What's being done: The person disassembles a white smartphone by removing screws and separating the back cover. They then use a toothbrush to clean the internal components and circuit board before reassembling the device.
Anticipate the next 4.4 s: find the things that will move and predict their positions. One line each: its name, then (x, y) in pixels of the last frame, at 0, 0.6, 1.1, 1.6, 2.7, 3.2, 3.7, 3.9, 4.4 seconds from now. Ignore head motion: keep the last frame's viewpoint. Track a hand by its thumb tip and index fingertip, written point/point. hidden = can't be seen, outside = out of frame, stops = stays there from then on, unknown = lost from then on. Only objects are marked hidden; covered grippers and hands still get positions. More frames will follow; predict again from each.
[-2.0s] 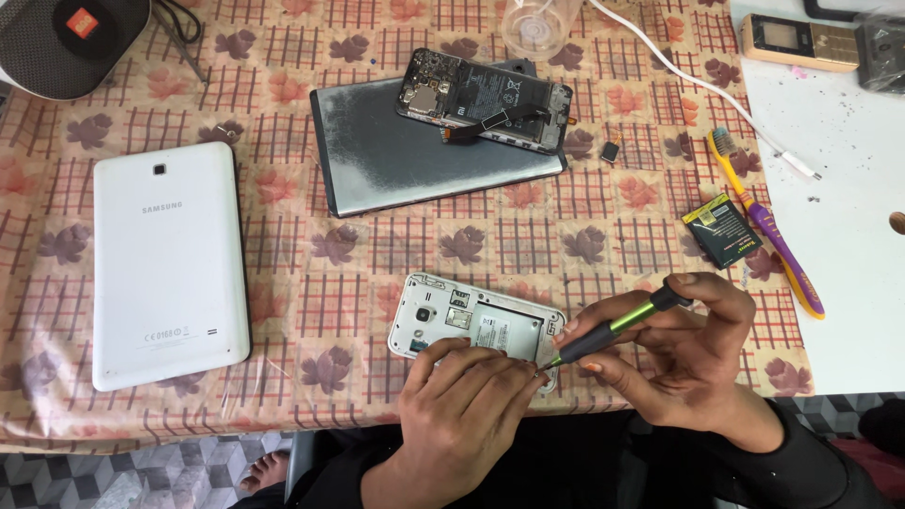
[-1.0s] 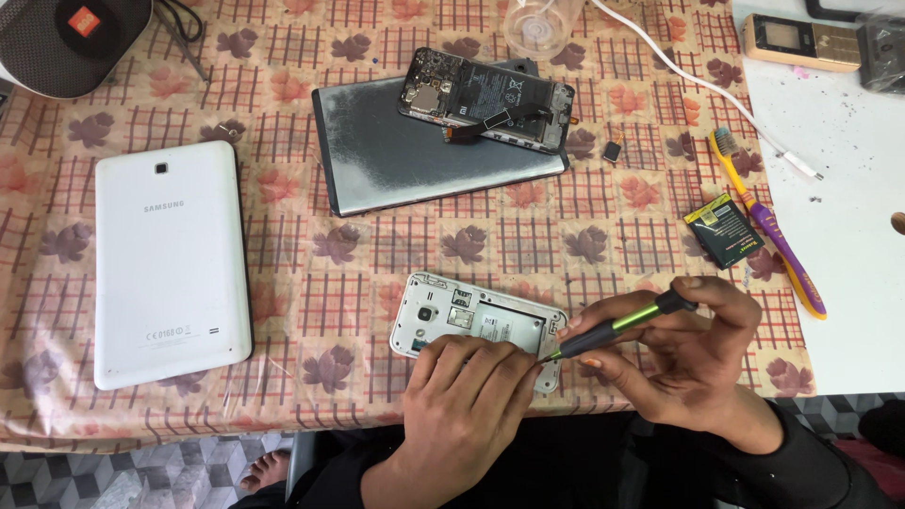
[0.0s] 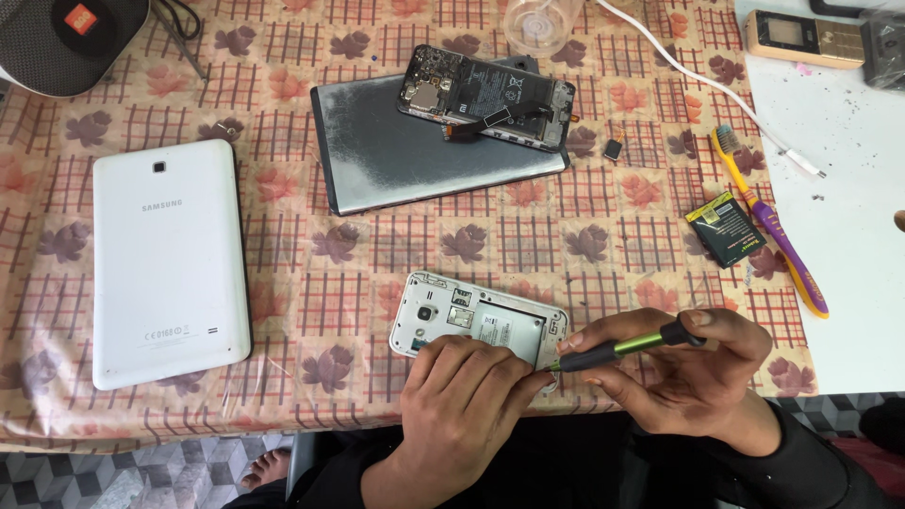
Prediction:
green and black screwdriver: (626, 346) (660, 307) (643, 301) (625, 298) (619, 305) (617, 308) (621, 313) (597, 314) (635, 297)
left hand: (547, 381)/(520, 370) (541, 381)/(529, 353) (546, 394)/(529, 363) (549, 394)/(531, 366) (547, 391)/(535, 349) (547, 401)/(536, 348) (542, 400)/(531, 356) (557, 425)/(546, 342) (523, 394)/(542, 351)
right hand: (596, 374)/(674, 311) (621, 332)/(726, 276) (614, 319)/(706, 273) (624, 314)/(699, 263) (568, 317)/(666, 287) (591, 321)/(674, 279) (584, 330)/(657, 305) (599, 336)/(624, 304) (617, 308)/(695, 265)

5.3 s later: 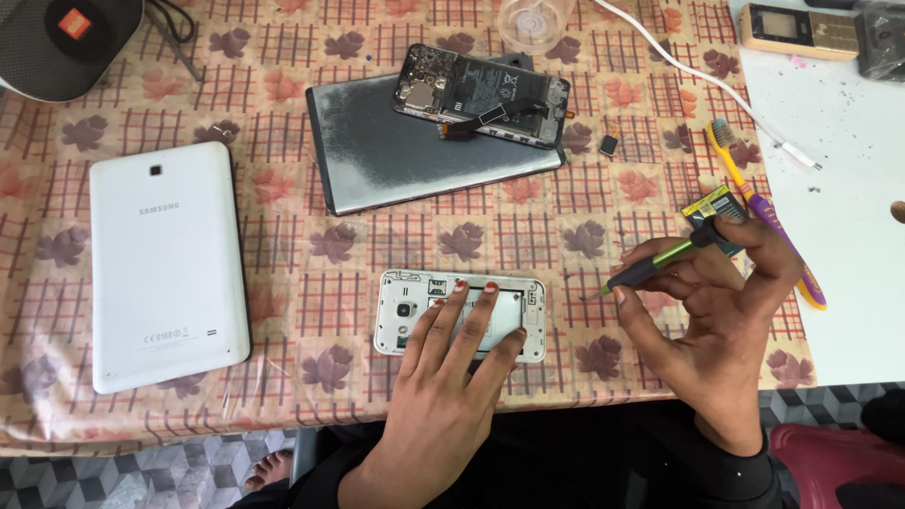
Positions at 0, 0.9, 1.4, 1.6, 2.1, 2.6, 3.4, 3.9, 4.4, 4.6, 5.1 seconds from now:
green and black screwdriver: (663, 259) (631, 308) (615, 318) (614, 316) (623, 312) (600, 355) (588, 374) (604, 331) (595, 332) (607, 362) (615, 349)
left hand: (502, 374)/(514, 338) (491, 372)/(516, 345) (497, 373)/(518, 342) (499, 371)/(520, 343) (499, 370)/(520, 342) (496, 367)/(520, 340) (508, 359)/(521, 329) (507, 362)/(528, 327) (503, 364)/(526, 330) (499, 363)/(525, 330) (467, 339)/(439, 278)
right hand: (624, 299)/(724, 225) (595, 342)/(694, 265) (586, 348)/(673, 281) (586, 346)/(672, 277) (591, 342)/(673, 272) (580, 373)/(636, 338) (569, 390)/(615, 376) (589, 350)/(655, 315) (594, 351)/(638, 314) (569, 363)/(640, 351) (576, 346)/(683, 354)

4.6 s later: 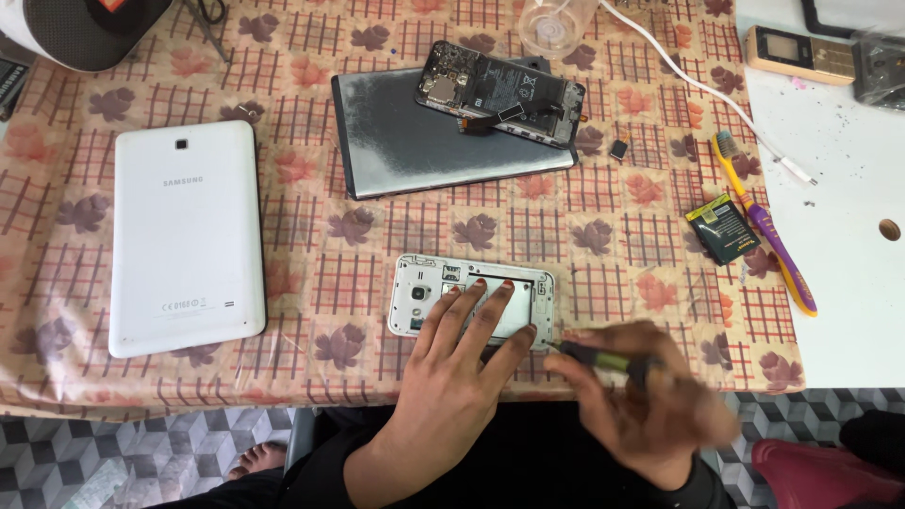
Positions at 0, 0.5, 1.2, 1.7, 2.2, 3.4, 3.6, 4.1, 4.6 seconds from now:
white smartphone with back cover off: (471, 303) (469, 297) (484, 289) (494, 292) (506, 287) (532, 289) stops
green and black screwdriver: (604, 361) (612, 349) (696, 261) (669, 258) (682, 268) (581, 341) (583, 341) (573, 347) (542, 325)
left hand: (497, 359)/(524, 327) (467, 334)/(443, 272) (480, 357)/(419, 270) (476, 377)/(432, 279) (490, 372)/(447, 281) (513, 371)/(480, 284) (514, 374)/(483, 285) (508, 374)/(483, 286) (500, 366)/(484, 284)
right hand: (566, 361)/(638, 350) (574, 345)/(679, 354) (657, 279)/(762, 253) (635, 270)/(738, 250) (639, 272)/(758, 262) (540, 345)/(649, 312) (541, 348)/(619, 322) (538, 351)/(627, 337) (516, 343)/(574, 301)

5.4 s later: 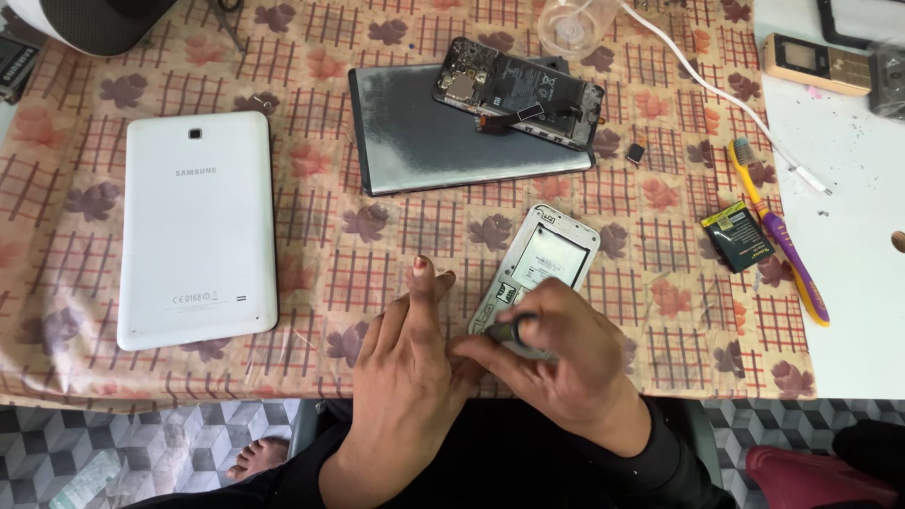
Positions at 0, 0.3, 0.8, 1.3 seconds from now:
green and black screwdriver: (515, 331) (535, 327) (498, 319) (468, 368)
left hand: (478, 356)/(409, 268) (486, 355)/(416, 265) (470, 344)/(401, 261) (453, 350)/(406, 266)
right hand: (473, 348)/(529, 322) (479, 345)/(554, 295) (465, 334)/(508, 315) (463, 351)/(497, 349)

